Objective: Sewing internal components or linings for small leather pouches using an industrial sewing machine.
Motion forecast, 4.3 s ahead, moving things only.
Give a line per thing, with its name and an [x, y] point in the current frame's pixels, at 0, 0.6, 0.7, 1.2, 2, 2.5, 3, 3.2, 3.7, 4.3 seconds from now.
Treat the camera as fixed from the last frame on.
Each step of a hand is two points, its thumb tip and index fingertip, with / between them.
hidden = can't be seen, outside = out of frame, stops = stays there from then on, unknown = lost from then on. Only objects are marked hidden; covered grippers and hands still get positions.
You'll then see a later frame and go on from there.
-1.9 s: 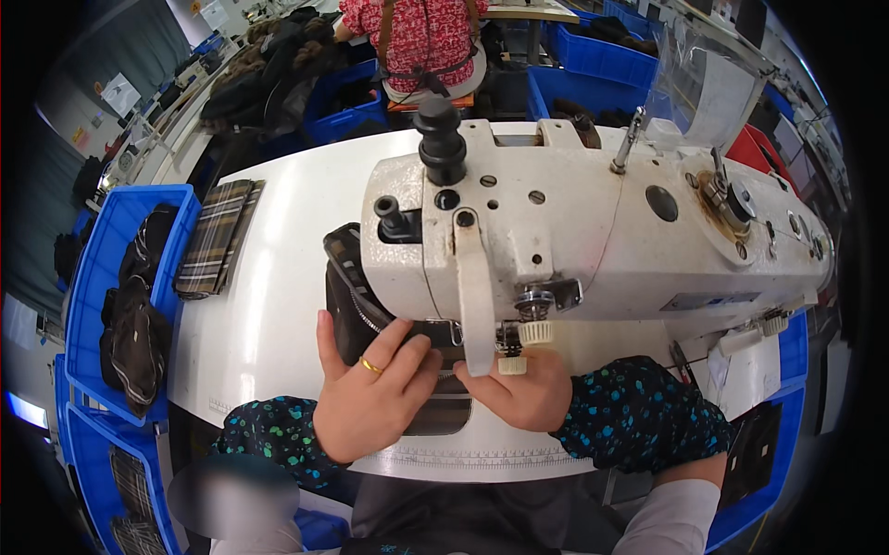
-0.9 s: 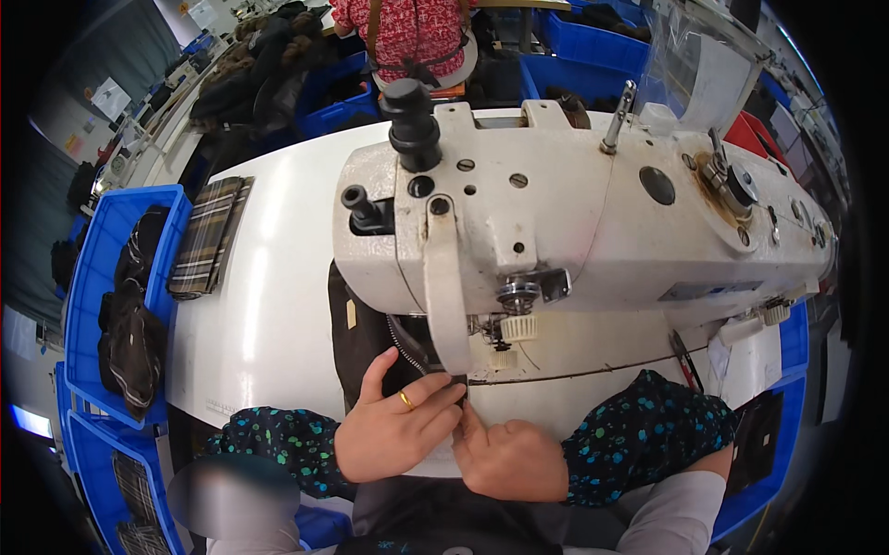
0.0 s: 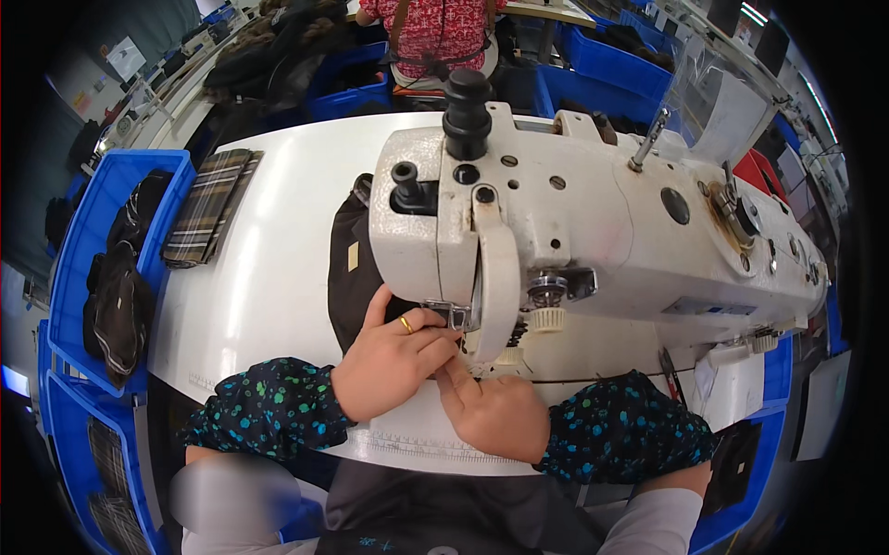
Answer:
dark brown zippered pouch: [358, 277] [351, 261] [351, 261] [356, 263] [337, 262] [335, 266] [336, 266] [333, 275] [332, 283] [332, 308]
left hand: [435, 362]/[448, 345] [420, 359]/[440, 341] [420, 360]/[441, 341] [427, 362]/[449, 340] [428, 346]/[445, 323] [416, 353]/[438, 320] [428, 352]/[446, 326] [431, 354]/[450, 329] [420, 362]/[438, 326] [424, 369]/[445, 345]
right hand: [462, 397]/[453, 368] [460, 382]/[454, 361] [458, 383]/[453, 364] [457, 391]/[446, 368] [469, 360]/[457, 342] [464, 369]/[448, 348] [461, 376]/[440, 357] [462, 375]/[444, 358] [453, 378]/[449, 356] [448, 404]/[444, 377]

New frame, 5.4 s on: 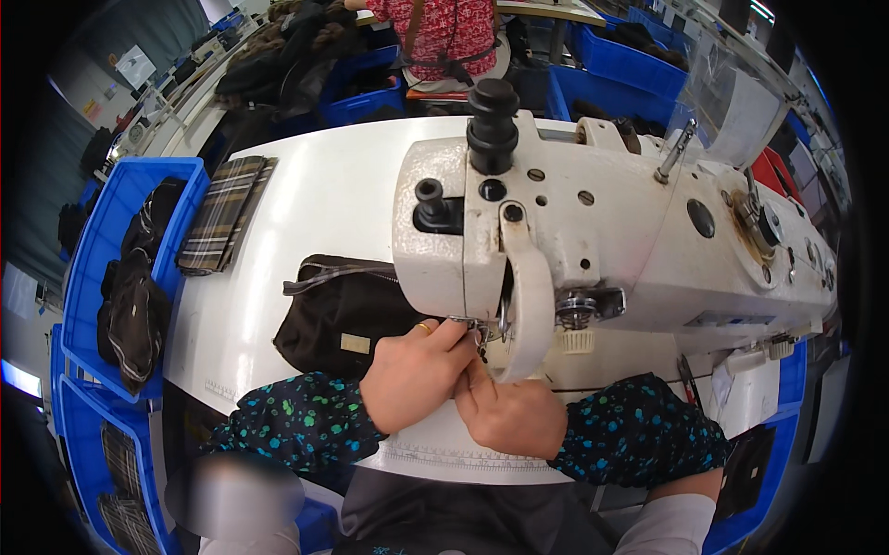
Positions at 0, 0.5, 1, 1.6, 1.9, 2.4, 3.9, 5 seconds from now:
dark brown zippered pouch: [351, 315] [354, 306] [338, 289] [343, 325] [338, 322] [330, 315] [333, 320] [333, 300]
left hand: [456, 363]/[471, 341] [457, 353]/[469, 328] [437, 333]/[446, 312] [443, 383]/[466, 361] [454, 364]/[464, 346] [435, 362]/[452, 351] [441, 365]/[450, 349] [440, 356]/[449, 337]
right hand: [477, 396]/[475, 375] [479, 386]/[472, 360] [480, 383]/[473, 358] [473, 418]/[471, 400] [473, 408]/[474, 387] [475, 408]/[481, 394] [462, 409]/[446, 383] [462, 402]/[447, 376]

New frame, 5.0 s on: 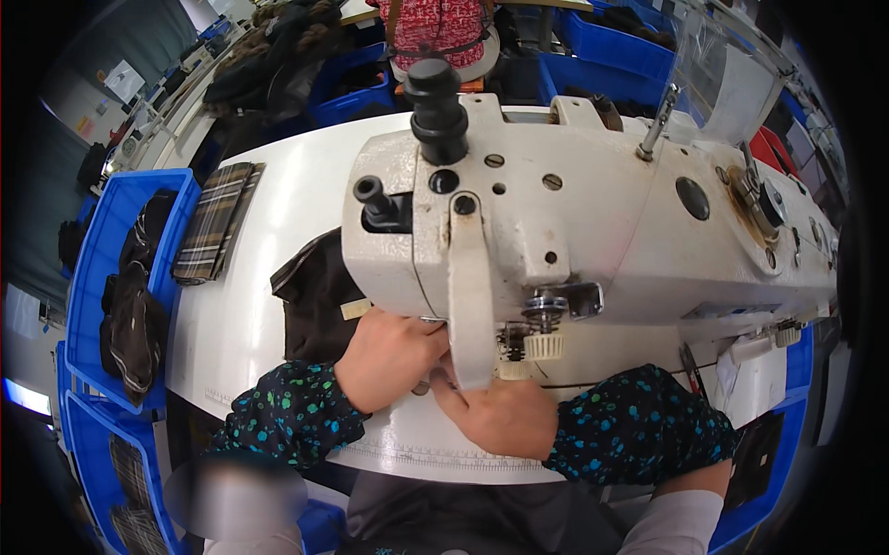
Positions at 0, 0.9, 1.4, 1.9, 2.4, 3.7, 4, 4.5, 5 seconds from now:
dark brown zippered pouch: [322, 302] [324, 290] [392, 421] [382, 440] [393, 444] [359, 357] [361, 355] [363, 321] [416, 348]
left hand: [432, 354]/[441, 335] [423, 341]/[442, 317] [457, 346]/[447, 336] [420, 363]/[435, 337] [446, 374]/[456, 349] [433, 423]/[456, 396] [434, 423]/[459, 398] [443, 366]/[455, 354] [422, 424]/[426, 374]
right hand: [458, 401]/[442, 375] [461, 395]/[448, 374] [453, 404]/[442, 385] [451, 415]/[450, 391] [469, 410]/[468, 395] [461, 462]/[457, 432] [460, 461]/[455, 432] [467, 420]/[464, 393] [468, 408]/[470, 389]

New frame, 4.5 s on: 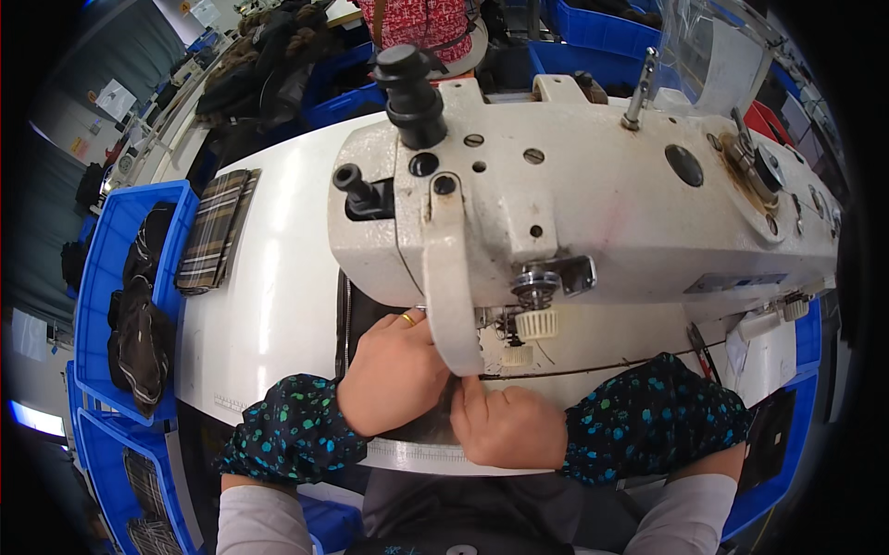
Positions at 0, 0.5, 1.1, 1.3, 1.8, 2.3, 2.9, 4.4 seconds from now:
dark brown zippered pouch: [367, 316] [422, 341] [386, 327] [386, 329] [379, 330] [366, 338] [363, 322] [358, 310]
left hand: [450, 357]/[461, 345] [431, 417]/[433, 366] [419, 389]/[414, 355] [414, 397]/[425, 356] [428, 410]/[447, 379] [445, 415]/[465, 388] [448, 376]/[461, 356] [441, 350]/[450, 332]
right hand: [477, 411]/[472, 384] [477, 398]/[478, 379] [478, 395]/[480, 377] [481, 393]/[479, 375] [476, 414]/[480, 394] [481, 442]/[477, 415] [472, 417]/[474, 392] [475, 406]/[464, 374]

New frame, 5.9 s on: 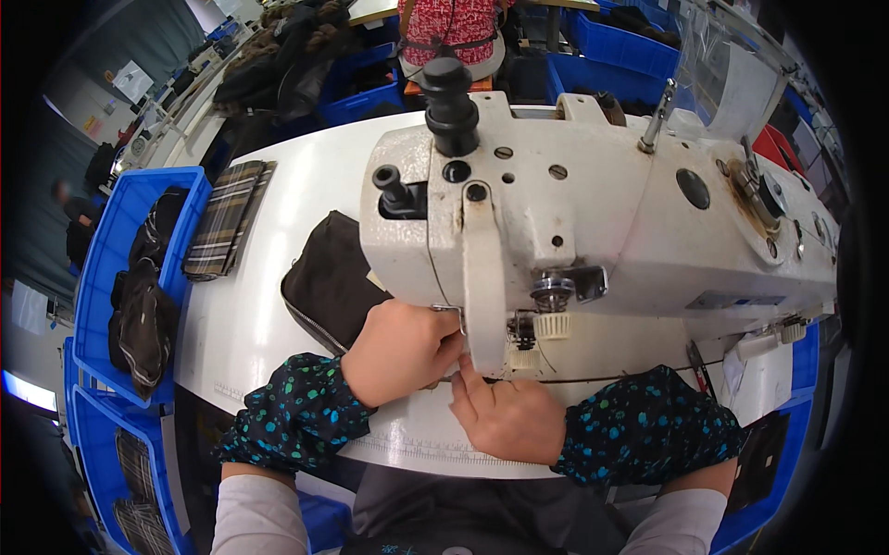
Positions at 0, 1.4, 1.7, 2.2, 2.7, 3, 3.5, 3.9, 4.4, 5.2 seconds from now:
dark brown zippered pouch: [333, 282] [333, 322] [336, 322] [337, 312] [333, 308] [336, 287] [310, 322] [428, 485] [770, 505] hidden
left hand: [455, 341]/[445, 338] [445, 333]/[440, 331] [431, 331]/[431, 326] [450, 325]/[447, 309] [452, 304]/[454, 277] [450, 267]/[452, 239] [433, 271]/[419, 271] [413, 390]/[405, 395] [371, 377]/[368, 383] [246, 266]/[247, 266]
right hand: [472, 401]/[468, 375] [473, 397]/[478, 387] [472, 402]/[467, 387] [472, 399]/[468, 379] [482, 376]/[478, 353] [497, 368]/[484, 339] [489, 362]/[481, 341] [450, 442]/[485, 374] unknown

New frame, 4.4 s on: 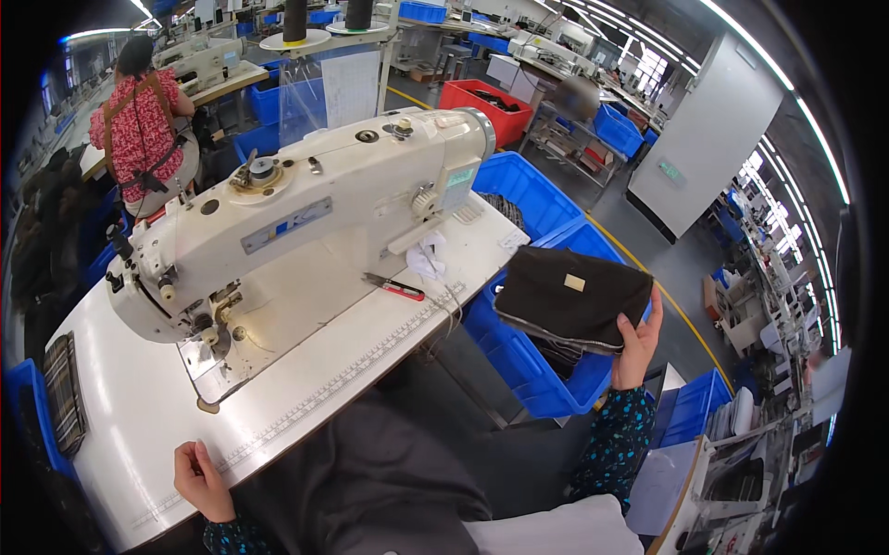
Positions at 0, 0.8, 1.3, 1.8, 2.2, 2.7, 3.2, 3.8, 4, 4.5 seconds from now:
dark brown zippered pouch: [572, 297] hidden hidden hidden hidden hidden hidden [540, 330] stops
plaid fabric panel: [62, 395] [62, 395] [62, 390] [96, 407] [154, 435] [169, 413] [171, 406] [157, 420] stops
dark brown zippered pouch: hidden hidden hidden hidden hidden hidden hidden outside [272, 536] [131, 420]
left hand: [194, 442]/[198, 451] [90, 425]/[91, 427] [79, 415]/[76, 420] [137, 408]/[137, 420] [185, 411]/[193, 424] [123, 535]/[105, 525] unknown
right hand: [616, 318]/[644, 291] [294, 398]/[283, 370] unknown

